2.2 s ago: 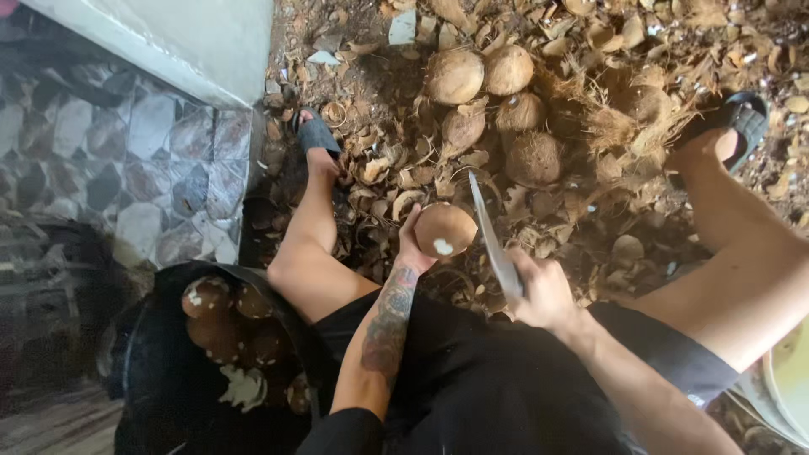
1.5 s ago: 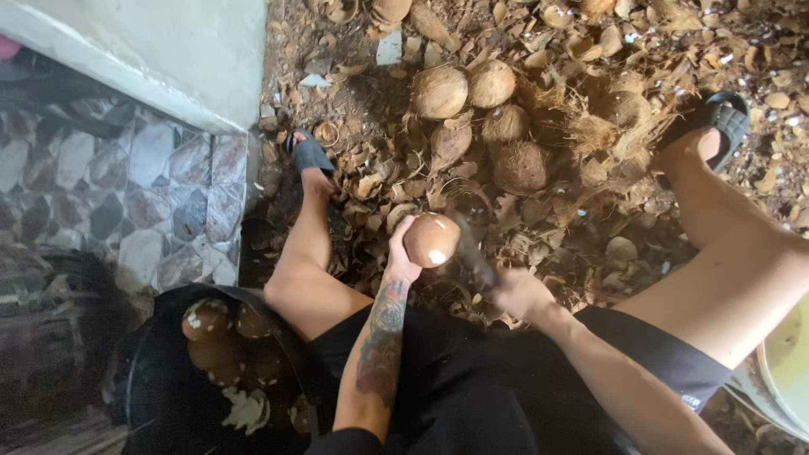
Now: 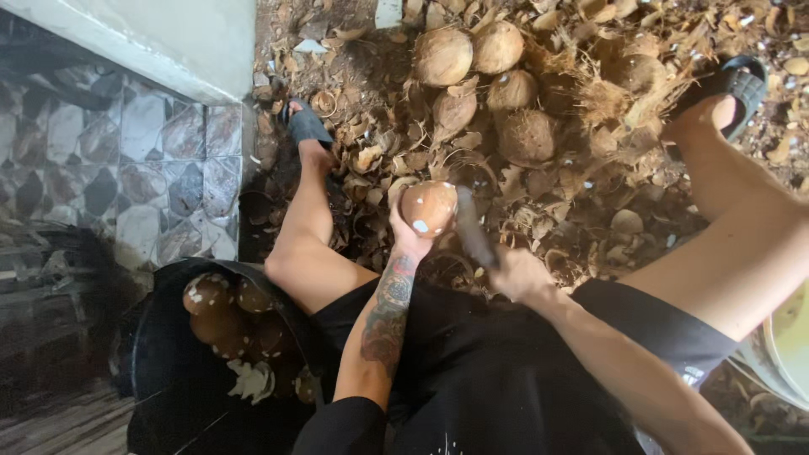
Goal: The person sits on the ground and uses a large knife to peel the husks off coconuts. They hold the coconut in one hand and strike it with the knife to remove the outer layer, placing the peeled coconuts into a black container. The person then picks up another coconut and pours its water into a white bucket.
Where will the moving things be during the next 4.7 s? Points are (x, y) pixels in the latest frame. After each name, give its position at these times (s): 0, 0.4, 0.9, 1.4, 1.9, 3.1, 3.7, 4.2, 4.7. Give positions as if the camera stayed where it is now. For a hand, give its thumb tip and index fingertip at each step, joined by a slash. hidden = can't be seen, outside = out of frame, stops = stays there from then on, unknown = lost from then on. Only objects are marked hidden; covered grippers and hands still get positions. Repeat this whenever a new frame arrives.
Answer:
shelled brown coconut with white spots: (427, 209) (426, 208) (429, 213) (427, 212) (422, 204) (290, 321) (282, 333) hidden hidden
large curved knife: (474, 234) (464, 238) (483, 227) (501, 216) (496, 178) hidden hidden (508, 236) (508, 236)
left hand: (401, 194)/(422, 193) (399, 193)/(422, 200) (398, 198)/(419, 197) (403, 200)/(416, 196) (394, 183)/(405, 181) (243, 327)/(299, 300) (168, 344)/(220, 305) (260, 114)/(294, 104) (428, 175)/(433, 180)
right hand: (491, 285)/(498, 279) (490, 279)/(491, 268) (500, 263)/(511, 253) (495, 250)/(505, 242) (470, 204)/(472, 198) (276, 313)/(295, 289) (225, 272)/(229, 260) (525, 13)/(497, 71) (543, 186)/(573, 192)

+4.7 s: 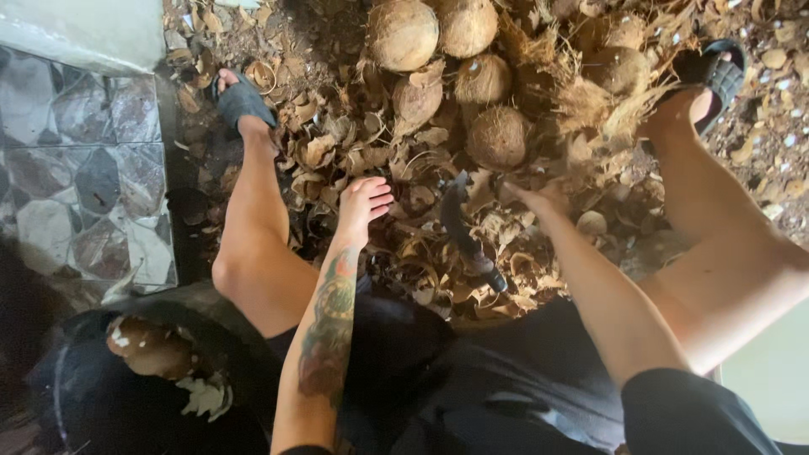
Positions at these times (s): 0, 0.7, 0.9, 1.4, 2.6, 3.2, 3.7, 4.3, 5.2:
large curved knife: (464, 234) (464, 234) (464, 234) (464, 234) (464, 234) (464, 234) (463, 221) (466, 190) (451, 260)
tan hard-shelled coconut: hidden hidden hidden hidden (464, 211) (435, 203) (402, 205) (380, 212) (399, 207)
left hand: (382, 181)/(388, 183) (400, 187)/(401, 186) (390, 192)/(391, 191) (407, 193)/(404, 191) (454, 193)/(456, 183) (406, 189)/(427, 180) (361, 191)/(394, 182) (341, 196)/(367, 184) (367, 197)/(388, 192)
right hand: (507, 188)/(536, 190) (546, 196)/(556, 191) (542, 198)/(541, 194) (511, 198)/(522, 201) (504, 188)/(509, 188) (483, 189)/(473, 184) (457, 250)/(476, 224) (461, 273)/(467, 265) (451, 324)/(457, 320)

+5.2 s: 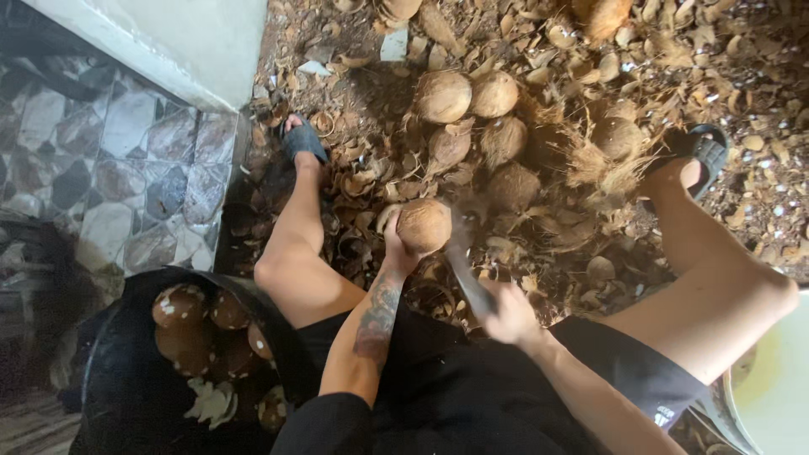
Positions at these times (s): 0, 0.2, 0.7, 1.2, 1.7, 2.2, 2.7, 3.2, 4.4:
large curved knife: (466, 278) (491, 251) (475, 272) (454, 269) (458, 266) (539, 357) (541, 239) (473, 239) (496, 238)
right hand: (465, 321)/(471, 319) (487, 321)/(487, 321) (478, 323)/(479, 333) (473, 328)/(484, 333) (474, 321)/(480, 319) (489, 317)/(483, 335) (489, 328)/(497, 337) (483, 316)/(494, 335) (492, 307)/(498, 319)

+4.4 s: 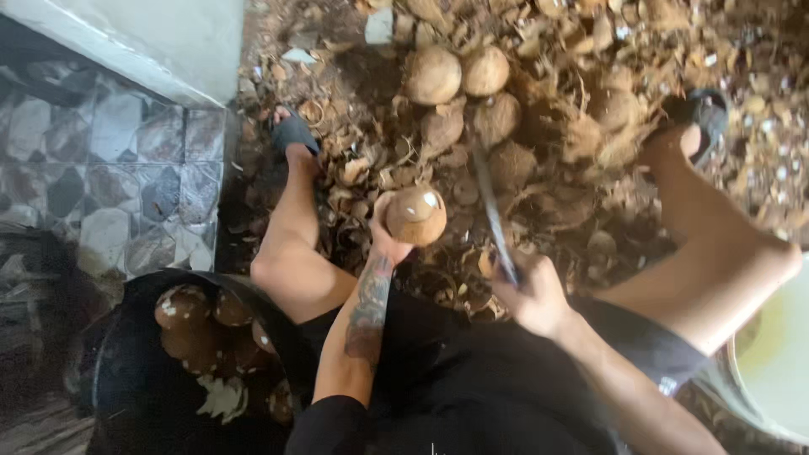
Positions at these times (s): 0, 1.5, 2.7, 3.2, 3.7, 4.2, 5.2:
large curved knife: (493, 217) (479, 270) (490, 303) (484, 269) (580, 298) (562, 223) (475, 229)
right hand: (492, 286)/(498, 298) (474, 308)/(484, 321) (487, 305)/(487, 322) (486, 299)/(487, 298) (485, 303)/(491, 297) (503, 297)/(509, 256) (485, 296)/(497, 296)

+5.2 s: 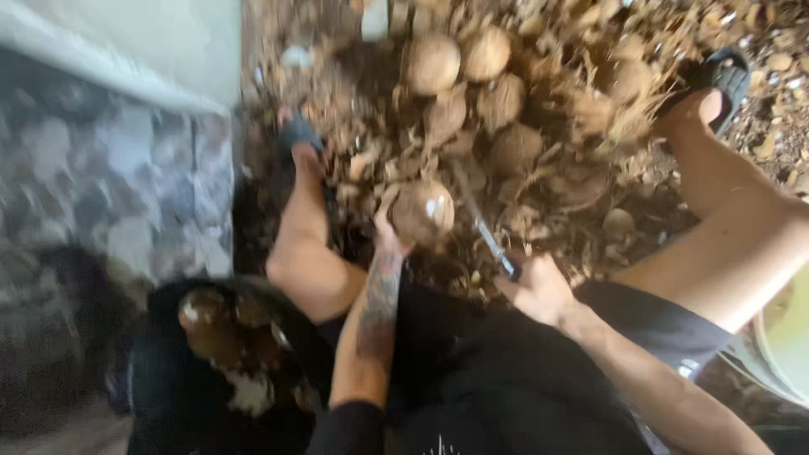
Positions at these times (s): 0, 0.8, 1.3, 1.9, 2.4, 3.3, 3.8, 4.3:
large curved knife: (484, 227) (593, 313) (622, 283) (557, 200) (493, 228) (468, 245) (624, 347) (496, 249)
tan hard-shelled coconut: (423, 212) (425, 230) (423, 230) (424, 227) (422, 215) (425, 220) (426, 221) (423, 207)
left hand: (400, 202)/(411, 199) (396, 209)/(421, 207) (405, 211)/(421, 213) (396, 208)/(419, 205) (388, 186)/(416, 188) (389, 204)/(406, 200) (395, 200)/(413, 201) (390, 205)/(405, 199)
right hand: (497, 295)/(511, 294) (502, 302)/(507, 300) (516, 295)/(515, 287) (505, 298)/(511, 310) (506, 304)/(515, 309) (499, 294)/(502, 302) (517, 295)/(515, 306) (488, 333)/(495, 344)

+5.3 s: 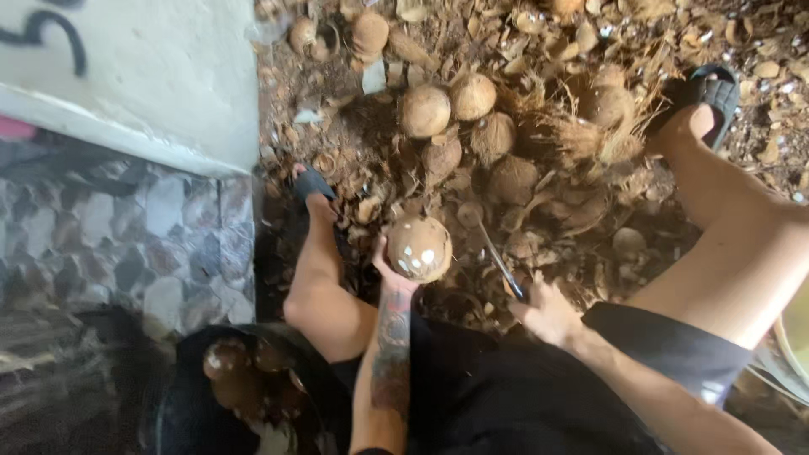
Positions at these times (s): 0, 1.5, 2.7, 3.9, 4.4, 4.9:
large curved knife: (501, 263) (585, 335) (533, 317) (610, 332) (557, 243) (537, 241)
tan hard-shelled coconut: (420, 249) (434, 254) (435, 252) (438, 244) (442, 248) (428, 250)
left hand: (401, 239)/(404, 226) (413, 239)/(426, 240) (416, 234)/(425, 241) (420, 229)/(430, 233) (421, 231)/(434, 236) (400, 230)/(415, 229)
right hand: (509, 312)/(529, 335) (506, 321)/(508, 324) (517, 308)/(518, 316) (503, 317)/(504, 321) (513, 310)/(511, 319) (528, 299)/(529, 305)

